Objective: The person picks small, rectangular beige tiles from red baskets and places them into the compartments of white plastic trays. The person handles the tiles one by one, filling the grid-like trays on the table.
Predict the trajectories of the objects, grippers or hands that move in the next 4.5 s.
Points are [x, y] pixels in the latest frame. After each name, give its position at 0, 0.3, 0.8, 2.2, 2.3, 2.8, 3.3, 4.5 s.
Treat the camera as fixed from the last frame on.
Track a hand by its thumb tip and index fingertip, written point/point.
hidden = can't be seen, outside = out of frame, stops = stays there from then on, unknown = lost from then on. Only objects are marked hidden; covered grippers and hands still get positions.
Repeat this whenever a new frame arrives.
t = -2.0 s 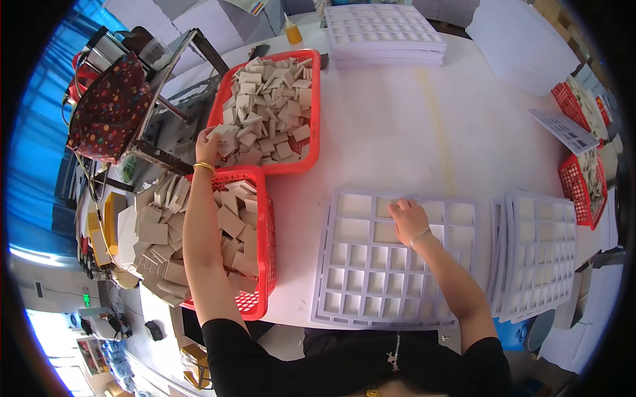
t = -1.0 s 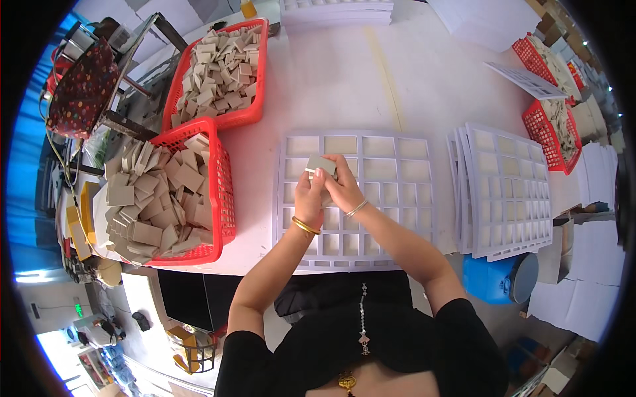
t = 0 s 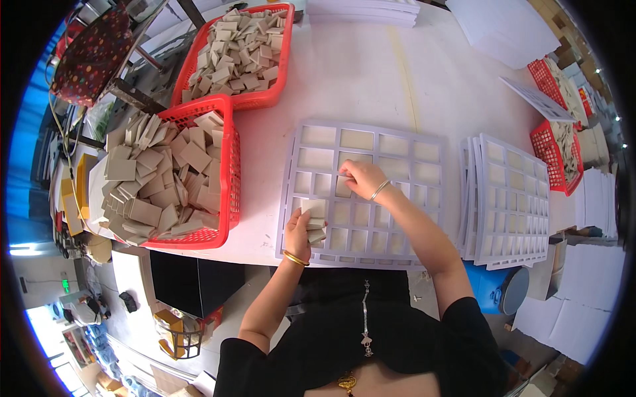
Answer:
handful of beige tiles: [315, 220] [325, 217] [330, 220] [328, 226] [330, 230] [310, 226] [322, 226] hidden
small beige tile: [314, 208] [325, 204] [367, 186] hidden hidden [364, 187] stops
small beige tile: hidden hidden hidden hidden hidden [308, 221] [326, 221] [360, 214]
left hand: [308, 211]/[314, 210] [320, 208]/[324, 205] [331, 213]/[328, 200] [329, 213]/[327, 207] [331, 214]/[329, 207] [313, 221]/[308, 211] [334, 229]/[323, 212] [285, 217]/[277, 213]
right hand: [347, 181]/[342, 171] [338, 194]/[340, 184] [373, 184]/[373, 176] [341, 216]/[341, 202] [340, 214]/[341, 199] [348, 206]/[344, 200] [338, 217]/[343, 213] [365, 218]/[360, 211]

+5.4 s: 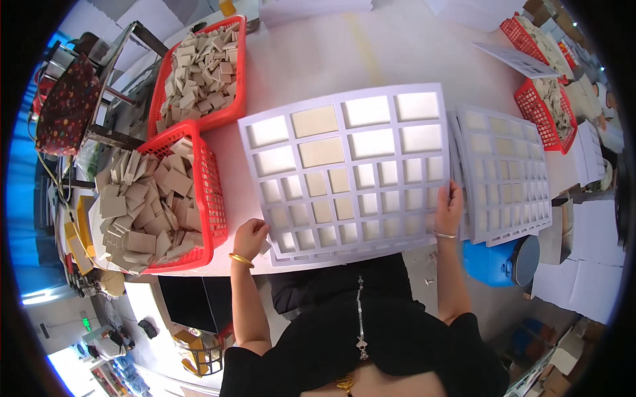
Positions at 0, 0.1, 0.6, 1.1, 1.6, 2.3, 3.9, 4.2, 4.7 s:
white plastic grid tray: [350, 172] [362, 165] [509, 168] stops
handful of beige tiles: [264, 246] [266, 246] [313, 236] [367, 222] [318, 219] hidden hidden hidden hidden
small beige tile: [339, 181] [351, 175] hidden hidden hidden hidden hidden hidden hidden
small beige tile: [344, 207] [357, 206] hidden hidden hidden hidden hidden hidden hidden
small beige tile: hidden hidden hidden hidden [322, 212] [320, 195] stops
small beige tile: hidden hidden hidden hidden [316, 227] [291, 229] [337, 187] [337, 192] [338, 196]
left hand: [267, 227]/[264, 226] [269, 225]/[269, 225] [440, 208]/[443, 191] [359, 207]/[360, 200] [305, 218]/[309, 210] [292, 227]/[286, 218] [285, 225]/[266, 213] [287, 214]/[270, 200] [262, 239]/[259, 230]
right hand: [443, 187]/[447, 180] [466, 186]/[469, 177] [576, 185]/[583, 181] [361, 231]/[362, 212] [323, 211]/[327, 200] [319, 190]/[314, 186] [338, 188]/[339, 179] [345, 189]/[343, 183] [347, 200]/[346, 189]

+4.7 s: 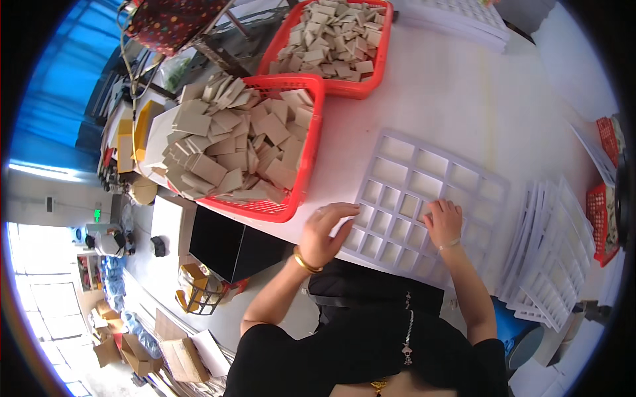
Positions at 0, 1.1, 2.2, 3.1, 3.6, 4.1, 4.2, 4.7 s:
large beige tile: hidden [247, 138] [429, 162] stops
large beige tile: hidden hidden [373, 220] [417, 186] stops
left hand: [350, 222]/[354, 213] [251, 148]/[244, 141] [380, 223]/[380, 200] [399, 215]/[403, 185] [370, 212]/[358, 182] [360, 175]/[370, 161] [344, 127]/[350, 119] [314, 66]/[304, 58]
right hand: [426, 219]/[430, 208] [419, 220]/[423, 204] [439, 167]/[446, 159] [428, 195]/[433, 183] [429, 190]/[431, 181] [419, 207]/[418, 192] stops

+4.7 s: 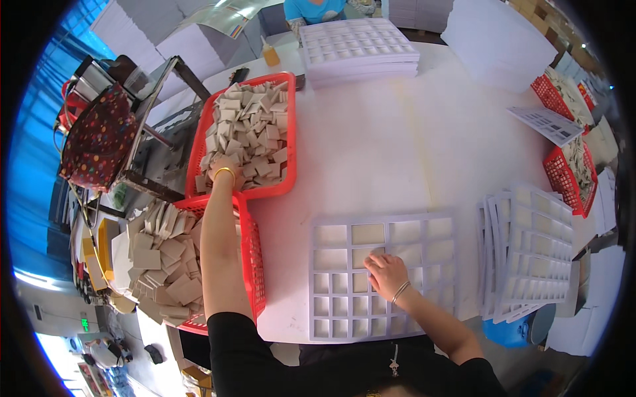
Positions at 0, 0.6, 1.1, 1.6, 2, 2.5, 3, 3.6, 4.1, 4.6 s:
white plastic grid tray: [384, 277] [384, 277] [384, 277] [384, 277] [384, 277] [384, 277] [384, 277] [380, 276] [393, 259] [519, 250]
large beige tile: [368, 234] [368, 234] [368, 234] [368, 234] [368, 234] [368, 234] [368, 234] [362, 231] [362, 211] [523, 205]
large beige tile: [365, 258] [365, 258] [365, 258] [365, 258] [365, 258] [365, 258] [365, 258] [362, 253] [364, 238] [519, 221]
small beige tile: hidden [296, 194] [375, 285] [377, 302] [377, 303] hidden hidden [374, 300] [381, 295] hidden
small beige tile: hidden [282, 192] [327, 287] [347, 303] [347, 303] [360, 299] [360, 304] [357, 302] [361, 297] hidden
left hand: [236, 166]/[226, 159] [299, 198]/[302, 197] [330, 292]/[336, 289] [353, 310]/[339, 301] [352, 309]/[338, 298] [362, 334]/[346, 302] [360, 342]/[363, 312] [321, 308]/[299, 292] [312, 296]/[302, 283] [447, 285]/[447, 255]
right hand: [373, 277]/[368, 263] [360, 263]/[364, 242] [384, 284]/[383, 275] [382, 298]/[380, 294] [383, 297]/[383, 292] [368, 297]/[367, 292] [367, 300]/[366, 293] [443, 292]/[460, 280] [469, 282]/[480, 270] [570, 261]/[586, 256]

